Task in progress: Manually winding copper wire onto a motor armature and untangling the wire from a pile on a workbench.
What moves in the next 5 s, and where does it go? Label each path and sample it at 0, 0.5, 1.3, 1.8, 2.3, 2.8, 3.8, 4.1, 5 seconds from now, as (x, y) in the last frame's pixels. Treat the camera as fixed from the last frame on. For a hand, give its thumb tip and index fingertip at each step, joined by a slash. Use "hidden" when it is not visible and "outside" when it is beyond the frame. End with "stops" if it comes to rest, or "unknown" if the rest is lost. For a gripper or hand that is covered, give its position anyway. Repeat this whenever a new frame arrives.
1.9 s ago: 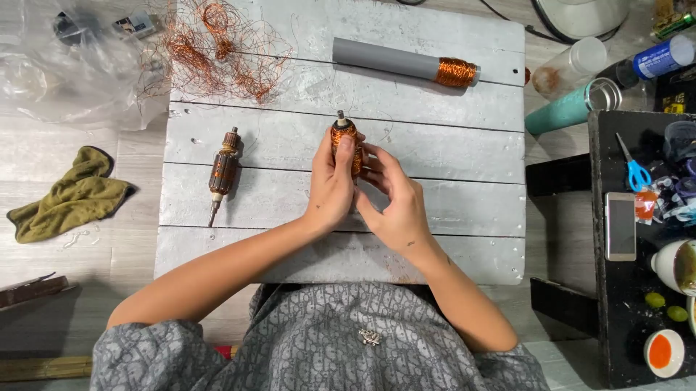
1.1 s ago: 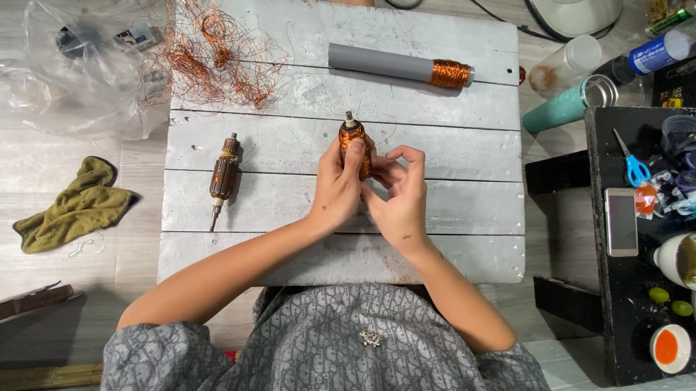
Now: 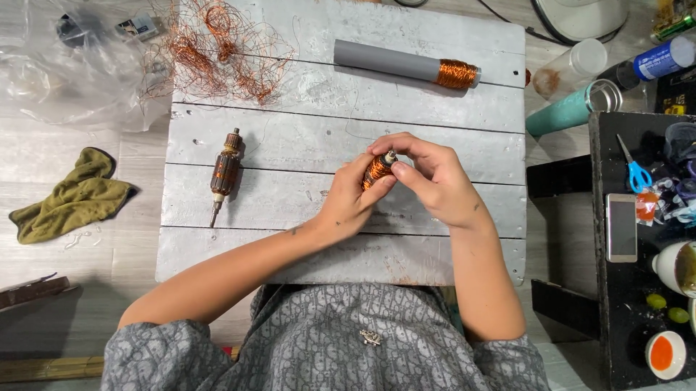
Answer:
armature thickly wound with copper wire: (375, 174) (380, 179) (375, 160) (388, 161) (391, 181) (388, 185) (434, 141) stops
thin copper wire strand: hidden hidden hidden hidden (409, 136) (399, 154) hidden hidden hidden
left hand: (393, 173)/(389, 176) (400, 180)/(394, 183) (377, 151)/(387, 163) (394, 165)/(399, 155) (365, 115)/(422, 108) (407, 128)/(405, 136) (343, 140)/(372, 133) (243, 153)/(232, 123) (239, 181)/(201, 156)
right hand: (393, 165)/(374, 152) (400, 173)/(398, 179) (376, 191)/(389, 162) (385, 182)/(405, 155) (397, 201)/(407, 176) (399, 202)/(402, 178) (440, 154)/(446, 138) (444, 150)/(449, 133) (403, 147)/(397, 126)

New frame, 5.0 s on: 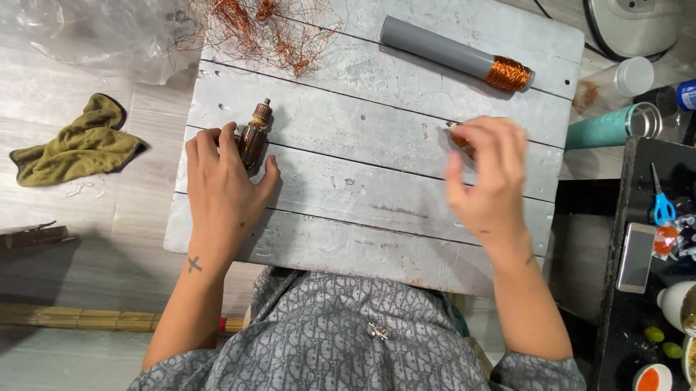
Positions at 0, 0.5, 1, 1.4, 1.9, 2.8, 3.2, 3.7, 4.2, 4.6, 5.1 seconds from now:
dark armature with sparse copper wire: (252, 144) (249, 142) (258, 142) (257, 139) (248, 108) (351, 162) (340, 138) (342, 70) (350, 116) (347, 182) (363, 120)
thin copper wire strand: hidden hidden hidden hidden (291, 143) hidden hidden (361, 107) (356, 144) (363, 165) (365, 150)
left hand: (269, 160)/(233, 128) (255, 154)/(232, 138) (268, 159)/(240, 141) (267, 154)/(239, 142) (257, 124)/(237, 111) (339, 172)/(321, 178) (336, 147)/(322, 142) (338, 85)/(317, 94) (333, 130)/(327, 143) (345, 186)/(312, 190) (354, 132)/(344, 147)
right hand: (454, 151)/(454, 129) (291, 115)/(288, 127) (283, 149)/(297, 163) (309, 166)/(321, 185) (331, 168)/(318, 181) (371, 150)/(359, 157) (361, 154)/(361, 166) (374, 131)/(363, 155) (367, 143)/(358, 165) (376, 149)/(373, 167) (374, 164)/(360, 183)

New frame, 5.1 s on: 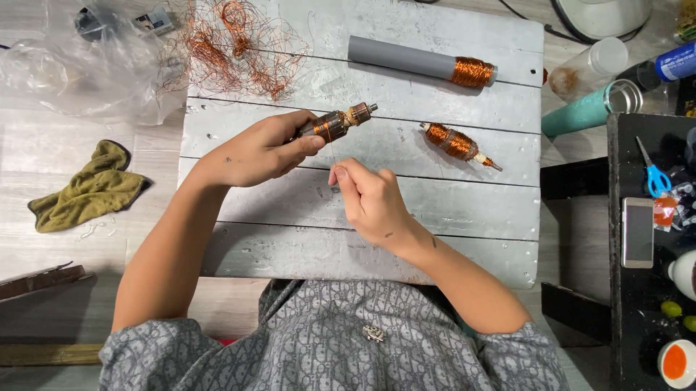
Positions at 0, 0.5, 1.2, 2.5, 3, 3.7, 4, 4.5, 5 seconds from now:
armature thickly wound with copper wire: (454, 142) (454, 142) (454, 142) (454, 142) (454, 142) (454, 142) (454, 142) (454, 142) (440, 155)
dark armature with sparse copper wire: (324, 128) (321, 114) (335, 207) (341, 164) (350, 124) (358, 175) (353, 149) (367, 134) (365, 134)
thin copper wire strand: (333, 155) (342, 159) (348, 186) hidden (360, 143) (375, 163) (364, 146) hidden hidden
left hand: (319, 140)/(313, 155) (315, 122)/(313, 141) (335, 203)/(307, 217) (338, 166)/(322, 182) (344, 127)/(349, 143) (356, 180)/(338, 187) (350, 161)/(336, 158) (366, 143)/(365, 139) (374, 138)/(367, 140)
right hand: (343, 167)/(333, 187) (359, 185)/(346, 200) (359, 164)/(360, 181) (370, 159)/(358, 160) (370, 154)/(365, 168) (384, 151)/(377, 158) (375, 158)/(371, 166) (382, 152)/(381, 154) (386, 153)/(386, 154)

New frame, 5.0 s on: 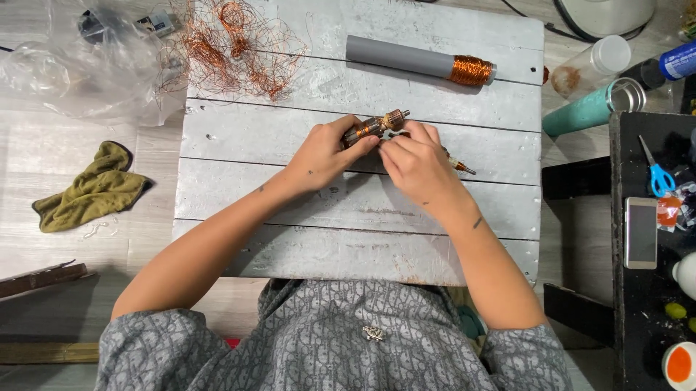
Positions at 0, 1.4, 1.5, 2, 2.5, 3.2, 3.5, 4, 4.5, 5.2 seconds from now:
armature thickly wound with copper wire: (433, 152) (439, 123) (438, 122) (436, 120) (443, 113) (446, 137) (429, 177) (424, 168) (458, 121) (440, 109)
dark armature with sparse copper wire: (362, 133) (362, 137) (363, 139) (361, 138) (348, 129) (316, 87) (327, 93) (314, 83) (266, 37) (327, 62)
thin copper wire strand: hidden hidden hidden hidden (399, 123) (383, 114) (379, 143) (368, 129) (361, 86) (382, 87)
left hand: (371, 136)/(364, 139) (372, 146)/(367, 139) (374, 148)/(368, 141) (370, 150)/(366, 139) (358, 139)/(356, 130) (321, 89)/(310, 111) (330, 96)/(312, 116) (318, 86)/(302, 108) (273, 47)/(266, 77) (332, 74)/(329, 83)
right hand: (384, 151)/(384, 153) (431, 138)/(429, 131) (435, 136)/(432, 135) (438, 130)/(433, 136) (461, 121)/(441, 127) (483, 149)/(445, 153) (467, 192)/(431, 181) (460, 179)/(424, 177) (493, 125)/(434, 155) (470, 124)/(417, 150)

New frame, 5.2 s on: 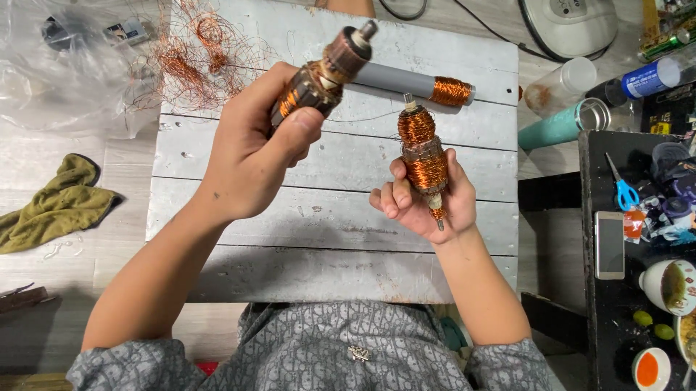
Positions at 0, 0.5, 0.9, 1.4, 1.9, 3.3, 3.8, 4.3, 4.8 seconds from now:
armature thickly wound with copper wire: (424, 154) (418, 172) (401, 181) (372, 192) (372, 191) (367, 180) (367, 180) (375, 189) (361, 187)
dark armature with sparse copper wire: (308, 98) (447, 121) (377, 114) (347, 163) (306, 120) (370, 135) (371, 132) (423, 123) (484, 153)
thin copper wire strand: (364, 118) hidden hidden hidden (338, 160) hidden hidden (392, 155) (388, 181)
left hand: (314, 112)/(310, 117) (440, 143)/(414, 99) (387, 134)/(365, 105) (357, 182)/(340, 151) (318, 135)/(300, 112) (373, 147)/(344, 125) (372, 151)/(349, 96) (389, 202)/(357, 163) (397, 200)/(397, 141)
right hand: (452, 153)/(400, 178) (439, 157)/(408, 183) (408, 169)/(402, 210) (424, 164)/(442, 159) (368, 206)/(367, 183) (363, 143)/(372, 120) (375, 141)/(375, 113) (411, 134)/(424, 101) (469, 163)/(489, 135)

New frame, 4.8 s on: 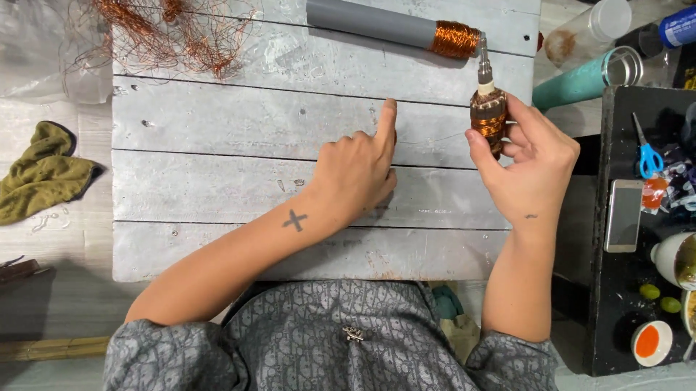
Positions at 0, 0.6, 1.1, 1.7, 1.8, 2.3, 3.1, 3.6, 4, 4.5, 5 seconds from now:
armature thickly wound with copper wire: (343, 160) (329, 157) (314, 166) (318, 165) (317, 165) (315, 162) (319, 163) (325, 160) (329, 158) (329, 158) (333, 165)
dark armature with sparse copper wire: (488, 118) (407, 152) (406, 150) (417, 145) (418, 144) (416, 139) (423, 152) (428, 150) (424, 154) (411, 159) (394, 170)
thin copper wire strand: (373, 153) (371, 182) (373, 162) (394, 164) (395, 164) (391, 163) (384, 162) (374, 160) (370, 159) (361, 162) (354, 165)
left hand: (388, 171)/(388, 104) (318, 177)/(313, 147) (360, 177)/(356, 165) (379, 155)/(368, 165) (378, 150)/(371, 162) (378, 138)/(370, 151) (372, 145)/(365, 154) (358, 153)/(355, 150) (329, 173)/(325, 146) (330, 175)/(324, 144) (331, 188)/(326, 140)
right hand: (470, 130)/(496, 96) (403, 172)/(390, 145) (409, 170)/(385, 148) (426, 149)/(406, 128) (426, 151)/(408, 127) (409, 145)/(415, 125) (394, 171)/(405, 147) (388, 158)/(409, 149) (386, 158)/(405, 153) (374, 160)/(394, 160) (360, 164)/(379, 169)

